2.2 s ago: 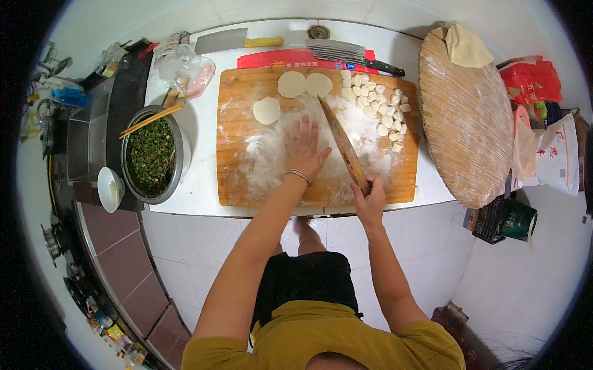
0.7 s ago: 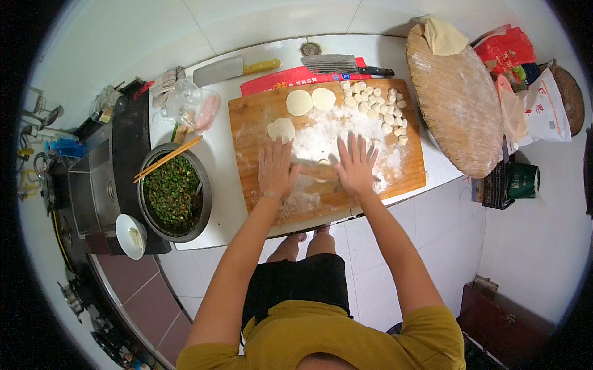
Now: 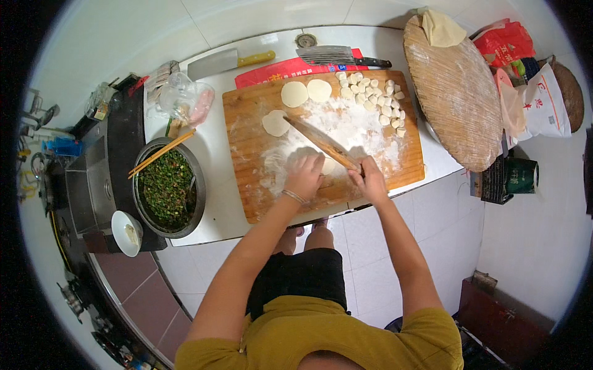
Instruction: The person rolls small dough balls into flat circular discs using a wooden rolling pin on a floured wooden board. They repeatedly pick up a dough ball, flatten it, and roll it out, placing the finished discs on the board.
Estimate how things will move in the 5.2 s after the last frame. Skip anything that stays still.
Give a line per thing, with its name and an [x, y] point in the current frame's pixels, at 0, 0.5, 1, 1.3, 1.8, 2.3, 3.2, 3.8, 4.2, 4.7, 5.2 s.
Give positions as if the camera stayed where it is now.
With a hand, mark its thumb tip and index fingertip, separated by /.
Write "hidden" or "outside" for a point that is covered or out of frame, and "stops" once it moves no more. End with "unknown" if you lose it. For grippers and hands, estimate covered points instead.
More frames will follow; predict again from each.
wooden rolling pin: [324, 146] [318, 173] [318, 171] [319, 174] [319, 171] [321, 149] [359, 155] [347, 156] [342, 157] [340, 158] [336, 155]
piece of white dough: [326, 166] [320, 164] [320, 164] [320, 164] [320, 164] [315, 160] [319, 146] [304, 143] stops
left hand: [322, 177]/[318, 157] [296, 178]/[288, 152] [295, 179]/[286, 153] [295, 183]/[283, 157] [291, 179]/[281, 152] [317, 163]/[308, 149] [311, 152]/[310, 151] [298, 158]/[296, 149] [297, 154]/[294, 148] [292, 154]/[290, 148] [302, 156]/[300, 148]
right hand: [349, 174]/[357, 165] [334, 172]/[344, 142] [338, 165]/[343, 142] [336, 163]/[339, 139] [334, 177]/[335, 154] [344, 171]/[339, 175] [370, 175]/[363, 183] [360, 176]/[355, 185] [356, 178]/[352, 187] [354, 181]/[347, 186] [352, 177]/[347, 187]

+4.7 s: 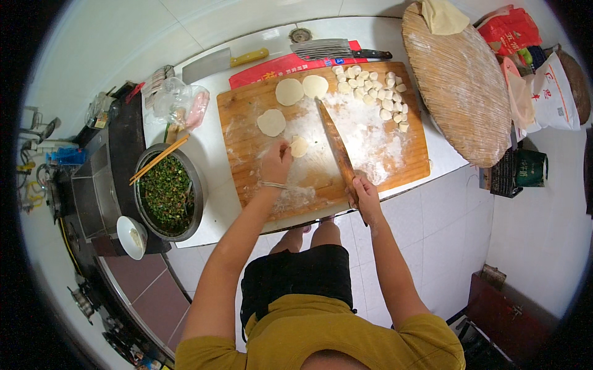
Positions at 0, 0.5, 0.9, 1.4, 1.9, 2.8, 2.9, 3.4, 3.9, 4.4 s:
wooden rolling pin: [340, 155] [336, 153] [338, 153] [340, 153] [313, 164] [310, 158] [308, 155] [348, 131] [377, 134] [377, 148]
piece of white dough: [298, 148] [299, 145] [251, 149] stops
left hand: [290, 153]/[288, 147] [301, 155]/[299, 147] [285, 160]/[276, 154] [304, 177]/[287, 147] [285, 173]/[274, 145] [291, 174]/[290, 150] [303, 184]/[306, 161] [307, 171]/[311, 150] [320, 121]/[319, 99] [343, 136]/[349, 124]
right hand: [355, 179]/[348, 184] [354, 175]/[348, 185] [353, 176]/[344, 180] [353, 177]/[347, 180] [323, 166]/[329, 144] [327, 171]/[331, 159] [328, 169]/[331, 162] [363, 151]/[353, 157] [386, 158]/[378, 165] [387, 172]/[378, 175]

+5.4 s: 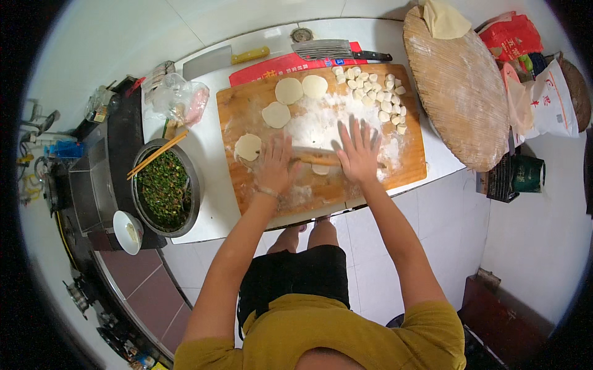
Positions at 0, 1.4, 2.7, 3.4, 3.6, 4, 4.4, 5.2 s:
wooden rolling pin: [320, 159] [331, 145] [305, 160] [353, 129] [369, 143] [367, 143] [354, 144] [350, 155]
piece of white dough: [321, 166] [309, 165] [306, 168] [309, 166] [308, 168] [272, 173] stops
left hand: [296, 170]/[288, 142] [305, 170]/[299, 160] [279, 168]/[262, 143] [307, 159]/[302, 147] [307, 162]/[303, 156] [329, 166]/[321, 152] [336, 144]/[330, 117] [327, 163]/[316, 135]
right hand: [337, 155]/[342, 128] [352, 178]/[360, 167] [321, 142]/[320, 116] [364, 164]/[374, 158] [374, 179]/[384, 175] [385, 178]/[396, 172] [368, 146]/[381, 121] [369, 170]/[372, 152]

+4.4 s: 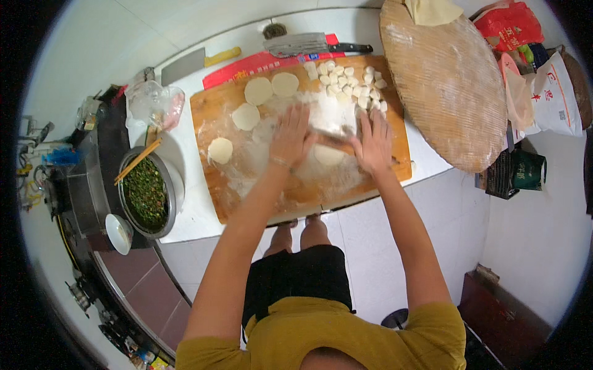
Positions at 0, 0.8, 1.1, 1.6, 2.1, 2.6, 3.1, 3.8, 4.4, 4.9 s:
wooden rolling pin: [333, 143] [328, 155] [348, 127] [363, 126] [366, 129] [349, 137] [325, 163] [324, 173] [353, 133] [332, 172]
left hand: [313, 144]/[305, 116] [303, 164]/[290, 135] [339, 164]/[342, 140] [268, 177]/[260, 151] [332, 99]/[333, 93] [331, 173]/[333, 162] [310, 161]/[302, 136] [312, 177]/[298, 149] [335, 175]/[337, 154] [311, 170]/[306, 144]
right hand: [348, 145]/[362, 118] [350, 170]/[353, 151] [367, 161]/[371, 152] [373, 161]/[377, 155] [374, 168]/[378, 162] [365, 175]/[370, 168] [342, 170]/[346, 149] [342, 179]/[343, 160] [372, 165]/[374, 158] [352, 169]/[358, 142]

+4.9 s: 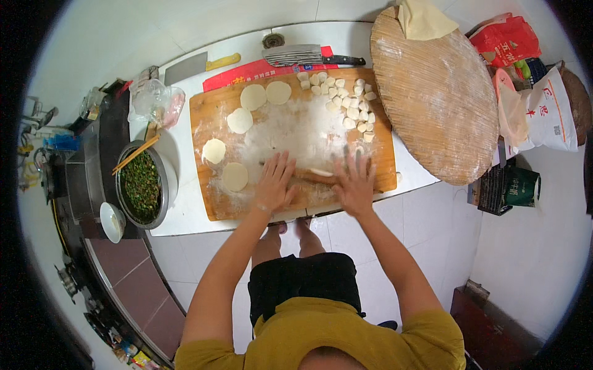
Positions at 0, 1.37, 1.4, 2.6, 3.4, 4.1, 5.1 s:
wooden rolling pin: [318, 178] [319, 160] [318, 158] [341, 152] [324, 164] [352, 143] [341, 133]
left hand: [298, 175]/[294, 150] [324, 176]/[326, 169] [324, 178]/[325, 171] [312, 173]/[312, 143] [300, 162]/[288, 134] [320, 183]/[326, 160] [330, 180]/[339, 158]
right hand: [338, 176]/[344, 150] [341, 182]/[342, 174] [342, 182]/[341, 177] [359, 177]/[362, 162] [339, 156]/[345, 132] [368, 177]/[375, 167] [359, 168]/[366, 160]

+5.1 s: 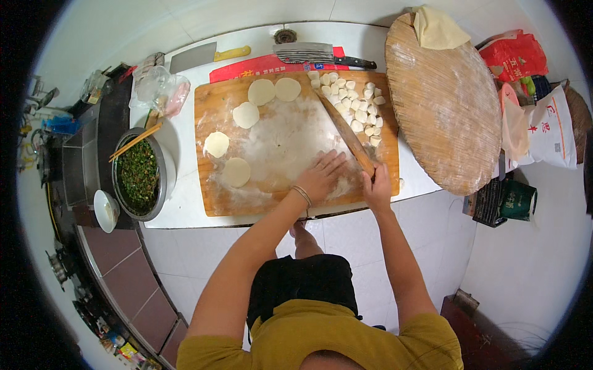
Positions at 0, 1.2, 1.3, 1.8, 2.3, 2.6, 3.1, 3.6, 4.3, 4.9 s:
wooden rolling pin: [348, 136] [326, 175] [324, 165] [324, 165] [325, 149] [332, 146] [319, 180] [323, 162] [328, 167] [365, 160]
piece of white dough: hidden [324, 171] [324, 171] [324, 171] [337, 165] [339, 170] [319, 174] [319, 174] [319, 174] [323, 178]
left hand: [333, 182]/[343, 161] [302, 179]/[296, 152] [303, 167]/[297, 140] [304, 165]/[297, 137] [314, 166]/[304, 142] [331, 170]/[329, 163] [299, 176]/[296, 152] [303, 159]/[298, 133] [304, 168]/[301, 144] [319, 173]/[321, 166]
right hand: [363, 173]/[371, 165] [350, 187]/[354, 172] [344, 175]/[350, 154] [342, 164]/[350, 141] [341, 181]/[344, 173] [347, 184]/[353, 175] [343, 187]/[349, 168] [340, 162]/[353, 138] [344, 187]/[352, 176] [369, 196]/[377, 191]

